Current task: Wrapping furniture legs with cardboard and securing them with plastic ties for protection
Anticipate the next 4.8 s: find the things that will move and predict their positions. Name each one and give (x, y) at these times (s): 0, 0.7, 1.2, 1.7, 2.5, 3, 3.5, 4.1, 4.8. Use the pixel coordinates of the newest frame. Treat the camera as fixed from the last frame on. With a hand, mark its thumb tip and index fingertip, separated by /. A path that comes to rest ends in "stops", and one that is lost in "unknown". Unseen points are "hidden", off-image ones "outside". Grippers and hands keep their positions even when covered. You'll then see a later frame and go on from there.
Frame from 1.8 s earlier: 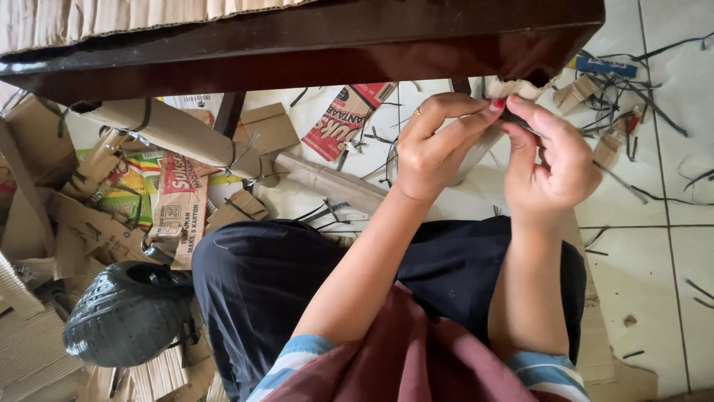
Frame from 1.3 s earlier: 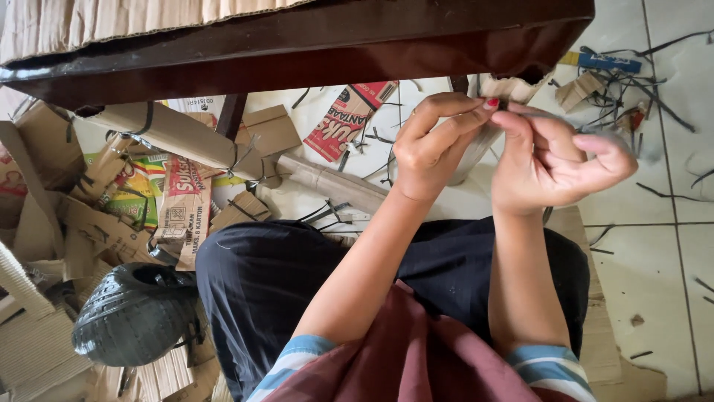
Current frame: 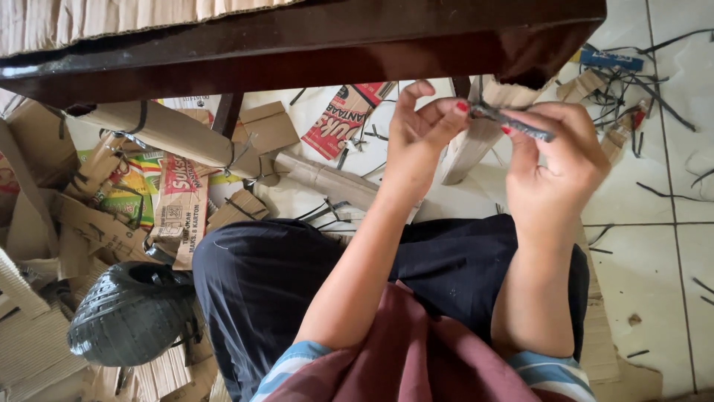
curved cardboard strip with green print: (335, 183) (335, 183) (334, 193) (335, 202) (308, 201) (328, 197) (347, 195) (345, 185) (345, 185)
thin black plastic tie: hidden hidden hidden hidden (380, 198) (410, 190) (595, 154) (526, 116) (484, 142)
left hand: (455, 115)/(432, 94) (422, 113)/(406, 97) (353, 221)/(355, 214) (388, 242)/(385, 239) (370, 209)/(369, 193) (397, 193)/(399, 193) (441, 231)/(451, 211) (441, 135)/(421, 85) (408, 175)/(415, 175)
right hand: (508, 116)/(510, 106) (531, 145)/(538, 121) (394, 214)/(399, 190) (378, 206)/(391, 213) (392, 203)/(388, 199) (417, 214)/(406, 188) (606, 165)/(605, 151) (532, 108)/(525, 108) (488, 149)/(486, 141)

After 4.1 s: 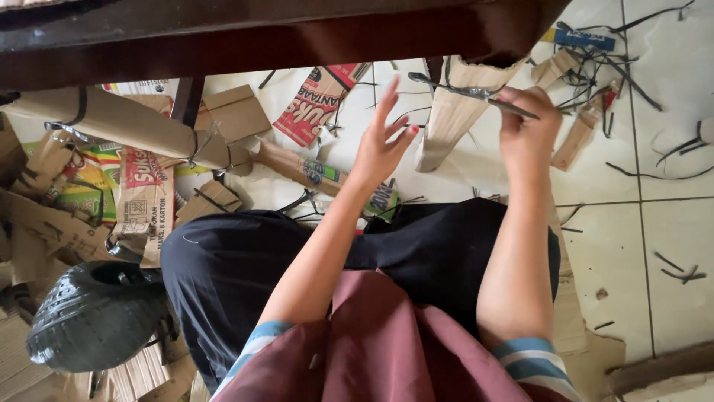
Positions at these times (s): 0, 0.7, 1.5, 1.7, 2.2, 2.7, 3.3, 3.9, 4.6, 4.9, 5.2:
thin black plastic tie: (498, 103) (457, 130) (444, 148) (441, 144) (437, 135) (430, 140) (426, 140) (426, 142) (426, 142) (421, 146) (433, 138)
left hand: (414, 123)/(392, 70) (382, 165)/(388, 165) (441, 147)/(456, 139) (435, 143)/(441, 134) (433, 136)/(431, 128) (435, 153)/(435, 145) (422, 140)/(429, 151) (424, 146)/(422, 139) (414, 149)/(415, 148) (405, 141)/(399, 149) (396, 119)/(392, 129)
right hand: (503, 94)/(496, 94) (461, 137)/(459, 129) (437, 147)/(446, 149) (444, 141)/(443, 147) (436, 138)/(432, 148) (440, 150)/(440, 151) (432, 151)/(432, 147) (431, 152)/(423, 147) (423, 155)/(427, 151) (427, 149)/(432, 152) (467, 135)/(471, 144)

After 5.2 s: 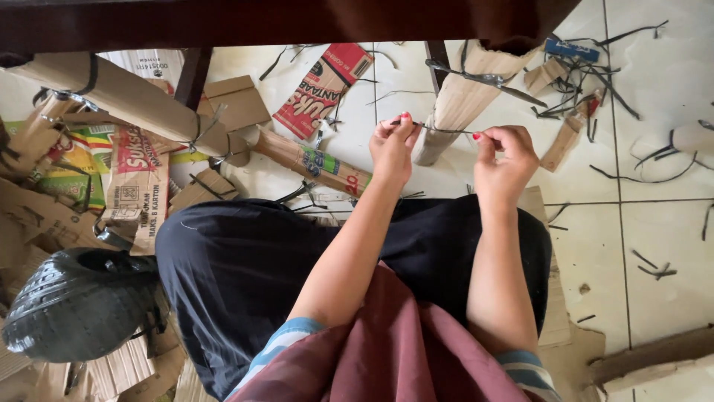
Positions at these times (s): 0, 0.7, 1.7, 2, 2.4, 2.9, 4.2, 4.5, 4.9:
thin black plastic tie: (442, 131) (428, 135) (440, 138) (437, 137) (436, 135) (439, 131) (437, 131) (442, 131) (445, 127)
left hand: (405, 110)/(399, 120) (411, 103)/(401, 113) (430, 121)/(432, 121) (429, 130)/(428, 133) (430, 138)/(433, 144) (428, 139)/(425, 122) (435, 139)/(437, 136) (438, 134)/(436, 136) (447, 132)/(436, 133)
right hand: (478, 129)/(482, 138) (435, 147)/(437, 155) (437, 159)/(443, 161) (424, 164)/(433, 168) (431, 138)/(434, 149) (437, 131)/(444, 132) (436, 138)/(437, 139) stops

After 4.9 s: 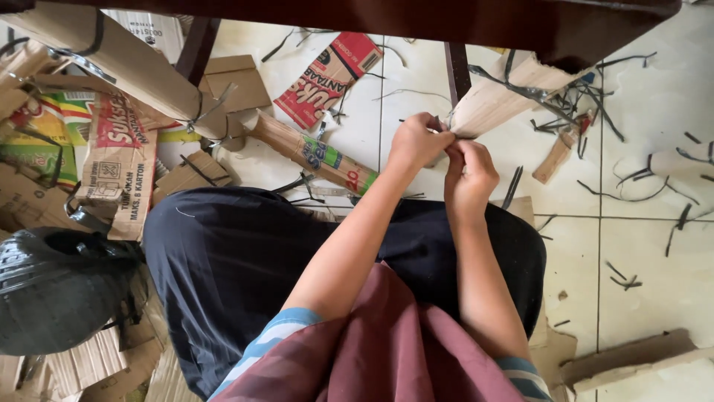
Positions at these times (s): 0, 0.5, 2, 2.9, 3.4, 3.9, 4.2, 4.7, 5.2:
thin black plastic tie: (453, 133) (449, 134) (450, 131) (419, 149) stops
black-handled scissors: hidden hidden hidden (342, 199) (349, 205) (341, 200) (342, 194) (357, 204) (357, 204)
cut black plastic strip: hidden hidden hidden hidden hidden hidden (322, 136) (302, 147) (300, 139)
left hand: (454, 138)/(442, 137) (440, 148)/(441, 137) (428, 109)/(433, 113) (320, 182)/(322, 187) (300, 179)/(297, 181) (311, 185)/(313, 182) (293, 165)/(296, 160) (277, 168)/(280, 169) (335, 182)/(335, 169)
right hand: (454, 143)/(448, 143) (454, 146)/(448, 146) (473, 152)/(486, 163) (361, 202)/(362, 190) (367, 207)/(375, 196) (361, 201)/(360, 196) (366, 201)/(367, 194) (297, 190)/(297, 190) (385, 202)/(386, 200)

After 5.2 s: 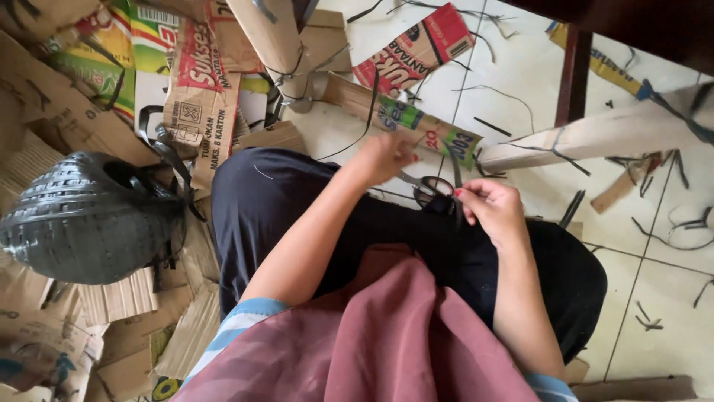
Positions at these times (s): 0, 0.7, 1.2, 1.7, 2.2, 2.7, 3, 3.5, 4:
long black plastic strip: (457, 188) (460, 172) (467, 169) (466, 171) (466, 170) (462, 169) (460, 170) (462, 179) (463, 178)
left hand: (412, 161)/(412, 147) (452, 181)/(461, 178) (457, 179)/(464, 181) (457, 179)/(459, 177) (458, 183)/(458, 174) (458, 177)/(454, 174) (456, 173)/(453, 172) stops
right hand: (460, 192)/(460, 190) (467, 182)/(466, 175) (474, 175)/(472, 175) (471, 175)/(469, 174) (470, 174)/(468, 176) (464, 175)/(463, 173) (462, 176)/(462, 175) (467, 180)/(465, 177) (469, 173)/(468, 168)

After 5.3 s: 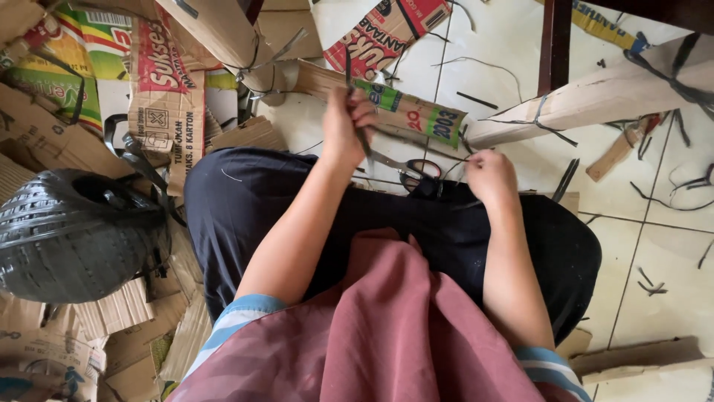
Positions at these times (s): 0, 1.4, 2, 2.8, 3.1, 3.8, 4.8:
long black plastic strip: (464, 161) (445, 159) (454, 148) (465, 170) (459, 198) (562, 122) (525, 112)
split black plastic strand: (359, 125) (366, 106) stops
left hand: (348, 86)/(349, 99) (441, 129)/(447, 115) (447, 145)/(450, 138) (397, 96)/(404, 95) (424, 123)/(427, 119) (394, 165)/(394, 133) (458, 104)/(455, 105)
right hand: (472, 162)/(469, 161) (441, 161)/(448, 158) (457, 142)/(464, 134) (502, 143)/(507, 140) (476, 215)/(473, 218) (571, 135)/(565, 128) (539, 120)/(531, 118)

